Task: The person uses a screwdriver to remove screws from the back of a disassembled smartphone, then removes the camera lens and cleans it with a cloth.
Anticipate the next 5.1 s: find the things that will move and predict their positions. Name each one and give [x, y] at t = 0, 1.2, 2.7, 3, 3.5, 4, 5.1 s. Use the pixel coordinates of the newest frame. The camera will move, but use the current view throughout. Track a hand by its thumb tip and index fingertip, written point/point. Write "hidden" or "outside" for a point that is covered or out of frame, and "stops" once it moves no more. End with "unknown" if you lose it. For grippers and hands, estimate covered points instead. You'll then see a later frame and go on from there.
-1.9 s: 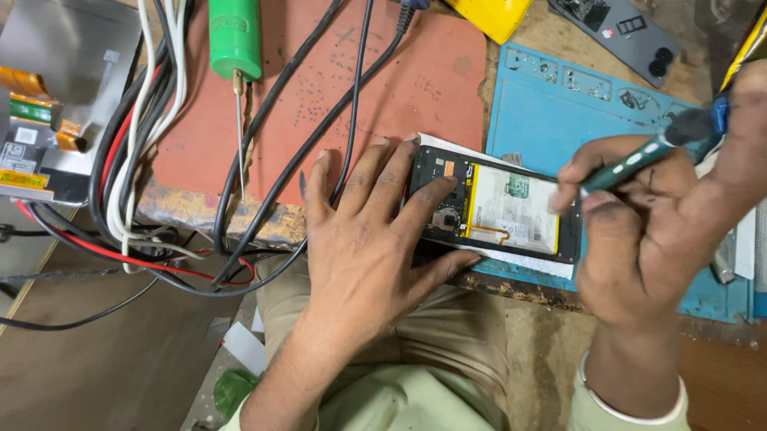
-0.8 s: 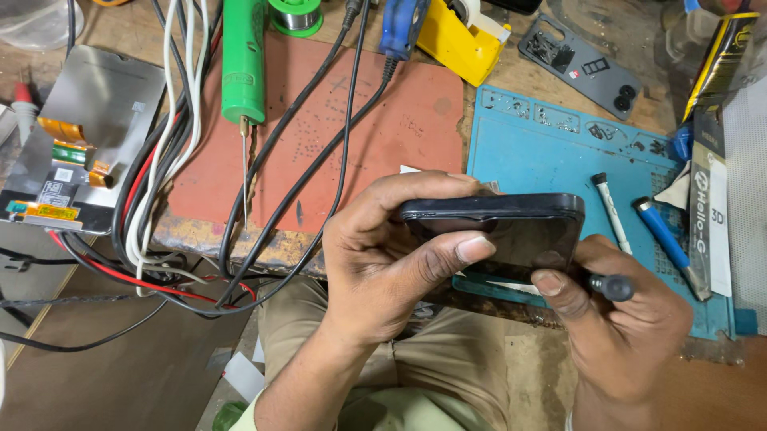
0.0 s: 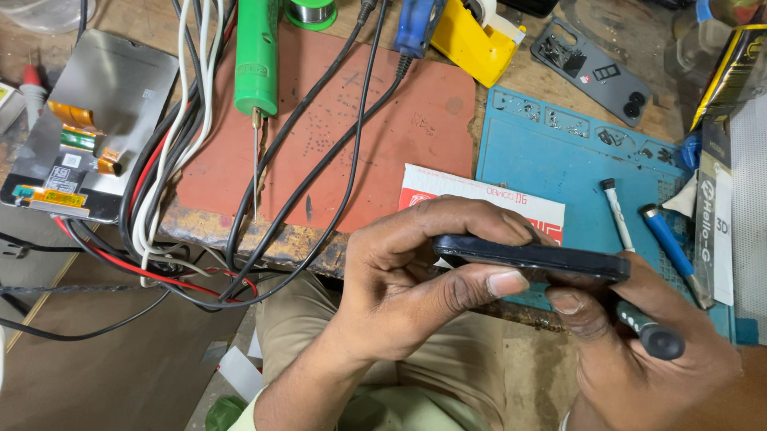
black smartphone with exposed battery: [531, 261] [483, 255] [475, 259] [537, 172] [508, 152] stops
green precision screwdriver: [641, 326] [624, 381] [623, 392] [687, 253] [642, 170] [636, 167] [636, 168]
left hand: [499, 280]/[503, 244] [453, 252]/[440, 207] [447, 258]/[429, 208] [523, 145]/[513, 100] [511, 87]/[502, 55] [512, 90]/[503, 57] [507, 91]/[498, 60]
right hand: [556, 290]/[560, 263] [560, 342]/[581, 294] [536, 327]/[578, 309] [579, 219]/[611, 209] [554, 164]/[572, 151] stops

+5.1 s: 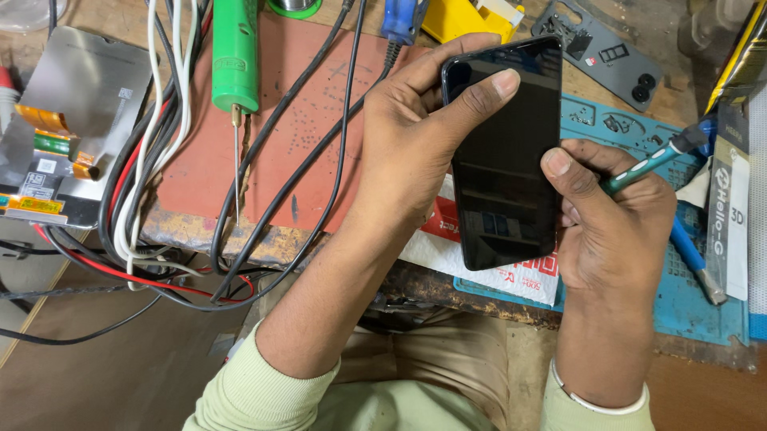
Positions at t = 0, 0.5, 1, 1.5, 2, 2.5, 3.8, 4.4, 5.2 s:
black smartphone with exposed battery: [503, 153] [504, 152] [511, 141] [632, 133] [472, 152] [455, 177] [464, 193] [457, 195] [444, 196]
green precision screwdriver: [645, 166] [648, 171] [641, 199] [724, 262] [502, 306] hidden [651, 17] [641, 41] [715, 141]
left hand: [504, 87]/[497, 51] [505, 87]/[498, 48] [506, 84]/[500, 33] [553, 216]/[553, 159] [451, 198]/[464, 165] [458, 207]/[451, 168] [462, 222]/[456, 179] [455, 224]/[449, 179] [442, 224]/[431, 179]
right hand: [554, 162]/[571, 148] [557, 163]/[575, 148] [553, 196]/[565, 170] [612, 221]/[614, 226] [492, 261]/[518, 230] [760, 32]/[756, 23] [613, 60]/[649, 43] [594, 95]/[631, 73] [660, 153]/[694, 134]

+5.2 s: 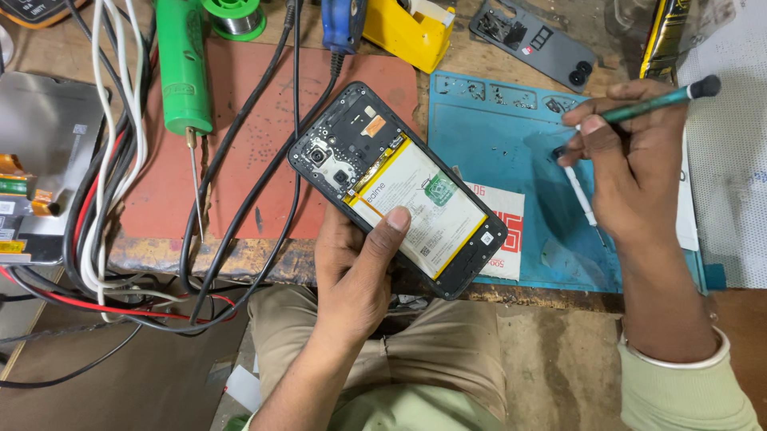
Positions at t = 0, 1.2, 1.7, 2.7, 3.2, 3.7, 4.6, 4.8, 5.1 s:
black smartphone with exposed battery: [398, 190] [396, 183] [425, 202] [461, 239] [463, 246] stops
green precision screwdriver: [641, 108] [624, 254] [635, 244] [574, 164] [558, 171] [552, 172] [540, 180] [544, 178] [539, 173]
left hand: [398, 216]/[385, 176] [404, 202]/[395, 172] [425, 231]/[416, 184] [459, 255]/[454, 187] [457, 261]/[449, 188] stops
right hand: [595, 125]/[622, 104] [576, 258]/[715, 249] [590, 243]/[736, 252] [525, 172]/[684, 143] [514, 176]/[672, 145] [512, 182]/[657, 150] [499, 197]/[617, 171] [506, 196]/[623, 167] [499, 192]/[626, 162]

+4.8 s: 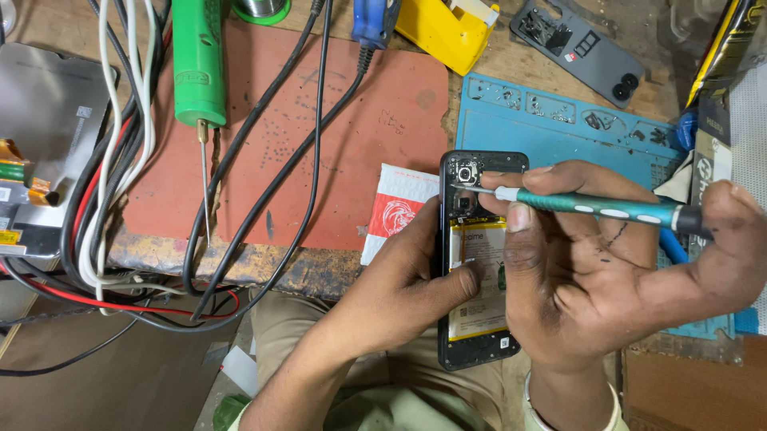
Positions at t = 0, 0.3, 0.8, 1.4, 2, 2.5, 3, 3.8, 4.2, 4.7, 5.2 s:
black smartphone with exposed battery: [482, 260] [482, 259] [484, 259] [483, 259] [484, 260] [484, 260] [484, 260] [484, 260] [484, 255] [428, 211] [423, 208]
green precision screwdriver: [585, 205] [579, 198] [591, 201] [592, 202] [591, 199] [602, 200] [596, 198] [590, 194] [646, 195] [699, 214] [701, 177]
left hand: [472, 278]/[472, 197] [473, 279]/[475, 199] [475, 279]/[478, 198] [475, 279]/[477, 199] [474, 280]/[480, 199] [475, 280]/[480, 198] [474, 279]/[477, 198] [474, 282]/[476, 201] [479, 273]/[477, 202] [427, 230]/[410, 178] [426, 225]/[413, 169]
right hand: [535, 215]/[689, 210] [527, 210]/[689, 202] [534, 213]/[692, 218] [532, 214]/[711, 212] [529, 222]/[705, 228] [519, 218]/[666, 198] [516, 217]/[528, 175] [523, 197]/[748, 190] [607, 204]/[701, 192] [666, 211]/[706, 198] [663, 177]/[686, 174]

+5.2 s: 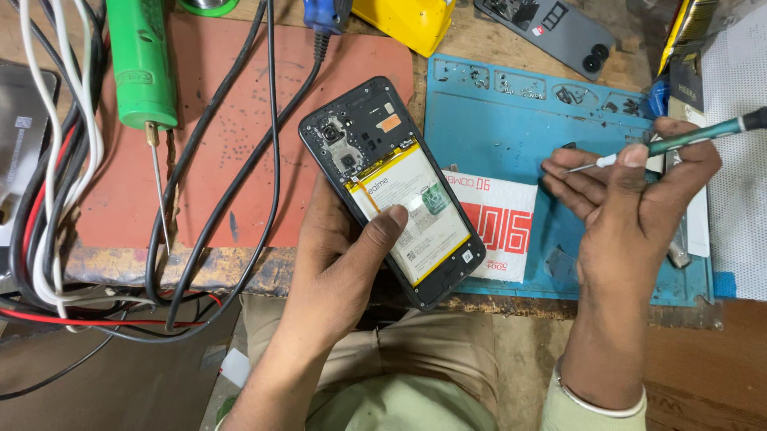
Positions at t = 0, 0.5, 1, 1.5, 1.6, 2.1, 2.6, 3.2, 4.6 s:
black smartphone with exposed battery: [393, 194] [470, 270] [476, 294] [452, 264] [453, 265] [453, 263] [464, 261] stops
green precision screwdriver: [671, 142] [662, 168] [660, 167] [683, 188] [670, 184] [661, 173] [616, 149] [586, 142] [557, 135]
left hand: [397, 210]/[380, 154] [450, 306]/[457, 215] [447, 330]/[464, 242] [444, 288]/[434, 209] [446, 288]/[440, 209] [448, 283]/[445, 211] [460, 271]/[456, 200] [462, 273]/[453, 196] [466, 263]/[460, 194]
right hand: [634, 145]/[657, 140] [669, 182]/[645, 176] [632, 165]/[627, 164] [625, 203]/[749, 197] [616, 209]/[753, 200] [605, 196]/[757, 172] [559, 166]/[754, 143] [527, 170]/[704, 131] [508, 150]/[678, 104]

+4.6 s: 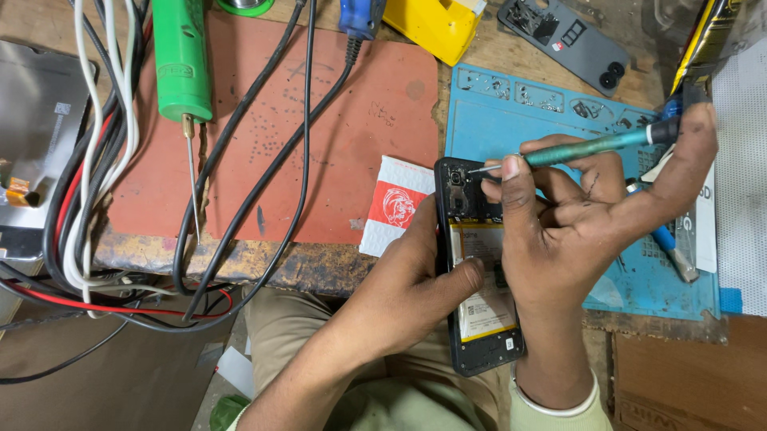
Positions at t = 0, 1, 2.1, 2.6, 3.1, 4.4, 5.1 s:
black smartphone with exposed battery: [479, 266] [483, 268] [480, 272] [482, 260] [479, 267] [397, 245] [410, 211]
green precision screwdriver: [575, 150] [560, 130] [561, 137] [646, 163] [612, 214] [598, 205] [590, 191]
left hand: [480, 270]/[475, 202] [482, 267]/[473, 209] [480, 274]/[470, 217] [477, 273]/[473, 206] [469, 286]/[469, 214] [344, 227]/[435, 190] [329, 168]/[442, 144]
right hand: [526, 162]/[695, 127] [511, 157]/[642, 107] [511, 151]/[635, 104] [602, 188]/[711, 181] [603, 216]/[611, 202] [592, 213]/[601, 194] [613, 221]/[637, 214]

